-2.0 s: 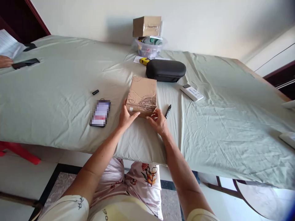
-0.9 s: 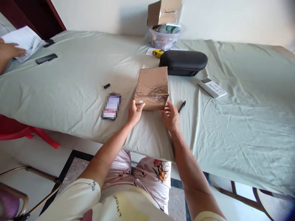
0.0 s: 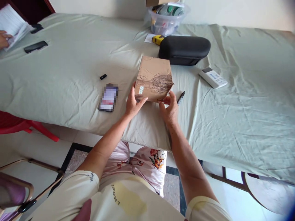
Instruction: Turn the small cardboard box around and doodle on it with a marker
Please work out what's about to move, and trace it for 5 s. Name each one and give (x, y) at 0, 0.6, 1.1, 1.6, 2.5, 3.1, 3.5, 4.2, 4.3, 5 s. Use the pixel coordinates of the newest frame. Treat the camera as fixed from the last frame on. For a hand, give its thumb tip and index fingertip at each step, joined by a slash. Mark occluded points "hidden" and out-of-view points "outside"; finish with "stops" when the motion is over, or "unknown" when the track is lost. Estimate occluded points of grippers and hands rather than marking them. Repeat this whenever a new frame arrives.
small doodled cardboard box: (154, 79) (155, 79) (154, 78) (155, 79) (154, 81) (154, 77) (154, 79) (157, 85) (157, 86) (155, 84)
left hand: (146, 97)/(133, 82) (149, 100)/(133, 82) (146, 98)/(133, 82) (145, 100)/(135, 85) (148, 98)/(133, 83) (144, 95)/(139, 82) (150, 98)/(148, 89) (145, 97)/(143, 94) (149, 98)/(143, 93) (132, 91)/(131, 80)
right hand: (158, 102)/(167, 90) (154, 101)/(170, 87) (161, 101)/(164, 93) (159, 102)/(164, 95) (159, 99)/(171, 88) (148, 105)/(143, 102) (169, 103)/(168, 100) (157, 98)/(169, 86) (156, 98)/(167, 88) (179, 96)/(176, 91)

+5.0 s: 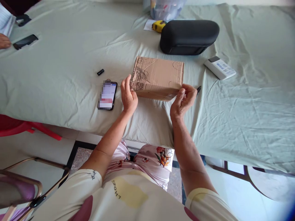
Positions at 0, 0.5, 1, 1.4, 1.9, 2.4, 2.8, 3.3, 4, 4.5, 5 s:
small doodled cardboard box: (157, 78) (157, 79) (157, 78) (156, 76) (158, 73) (162, 75) (167, 72) (163, 77) (161, 74) (162, 75) (159, 78)
left hand: (132, 87)/(131, 75) (114, 96)/(104, 83) (124, 88)/(114, 74) (141, 82)/(129, 69) (141, 90)/(131, 79) (156, 90)/(133, 79) (150, 86)/(135, 76) (135, 84)/(134, 79) (143, 91)/(132, 78) (152, 93)/(133, 76) (137, 83)/(128, 77)
right hand: (184, 90)/(180, 85) (181, 88)/(180, 82) (175, 88)/(179, 80) (170, 90)/(176, 82) (169, 95)/(172, 88) (161, 92)/(179, 86) (180, 88)/(188, 82) (182, 89)/(181, 84) (168, 96)/(177, 86) (162, 94)/(181, 83) (174, 90)/(184, 79)

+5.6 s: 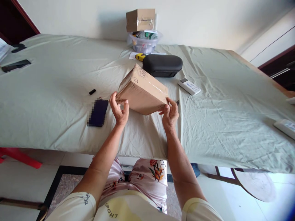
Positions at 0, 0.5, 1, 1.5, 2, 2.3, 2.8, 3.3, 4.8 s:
small doodled cardboard box: (142, 91) (140, 85) (146, 86) (146, 88) (147, 93) stops
left hand: (125, 99)/(114, 91) (140, 103)/(128, 92) (141, 106)/(132, 95) (138, 104)/(132, 94) (136, 104)/(132, 97) (134, 110)/(132, 100) (136, 108)/(133, 104) (139, 105)/(131, 94) (139, 106)/(137, 96)
right hand: (167, 104)/(166, 98) (164, 103)/(162, 100) (161, 103)/(159, 108) (160, 104)/(159, 107) (158, 106)/(160, 105) (155, 112)/(156, 110) (154, 112)/(156, 111) (151, 109)/(157, 111) (170, 103)/(174, 102)

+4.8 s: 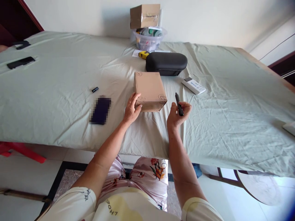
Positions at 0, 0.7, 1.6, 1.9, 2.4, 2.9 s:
black marker pen: (179, 104) (151, 118) (146, 116) (158, 115) (174, 107) (174, 107)
left hand: (142, 104)/(140, 94) (142, 104)/(140, 93) (146, 108)/(140, 93) (144, 108)/(139, 93) (141, 108)/(137, 93) (137, 109)/(136, 92)
right hand: (174, 103)/(177, 102) (146, 115)/(146, 112) (142, 113)/(140, 112) (153, 112)/(153, 110) (166, 107)/(172, 103) (168, 107)/(170, 104)

